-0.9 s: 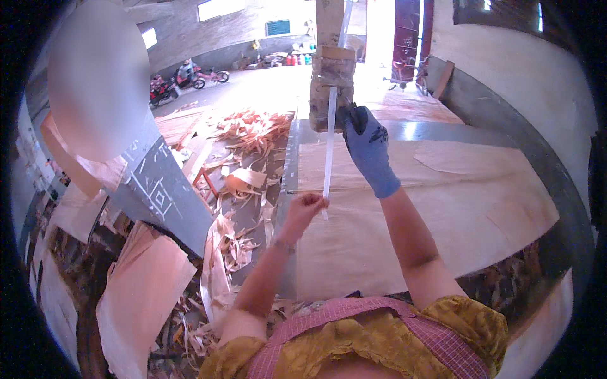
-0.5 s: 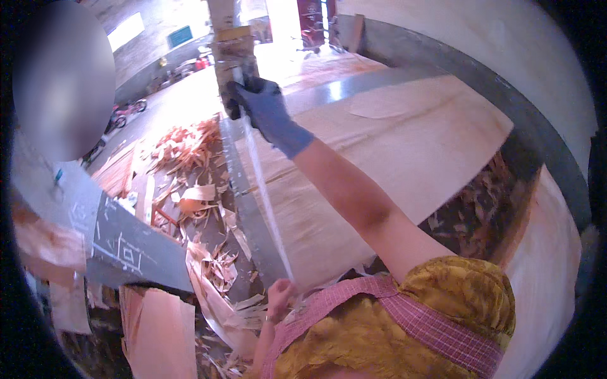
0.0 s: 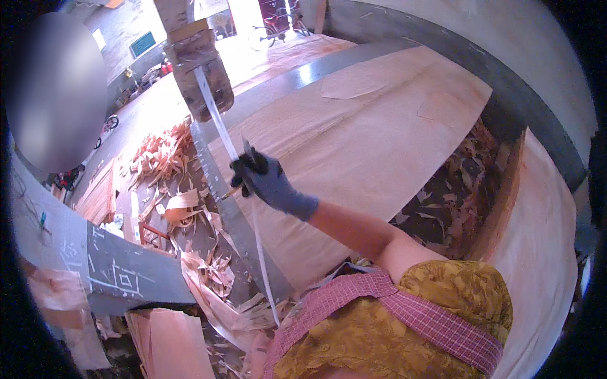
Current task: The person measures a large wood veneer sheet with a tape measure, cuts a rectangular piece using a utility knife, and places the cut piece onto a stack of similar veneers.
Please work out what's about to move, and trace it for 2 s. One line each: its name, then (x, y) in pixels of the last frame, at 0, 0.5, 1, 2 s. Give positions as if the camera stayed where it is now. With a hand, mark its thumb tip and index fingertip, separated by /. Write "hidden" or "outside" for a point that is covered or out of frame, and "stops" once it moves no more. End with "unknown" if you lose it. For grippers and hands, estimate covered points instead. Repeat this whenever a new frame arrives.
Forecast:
long white tape strip: (254, 220) (262, 148) (458, 188) (433, 133)
small utility knife: (250, 153) (302, 182) (456, 149) (445, 136)
left hand: (261, 317)/(262, 318) (274, 150)/(297, 141) (446, 146)/(443, 153) (413, 124)/(409, 119)
right hand: (239, 163)/(235, 165) (298, 187)/(299, 177) (451, 156)/(443, 140) (444, 139)/(441, 142)

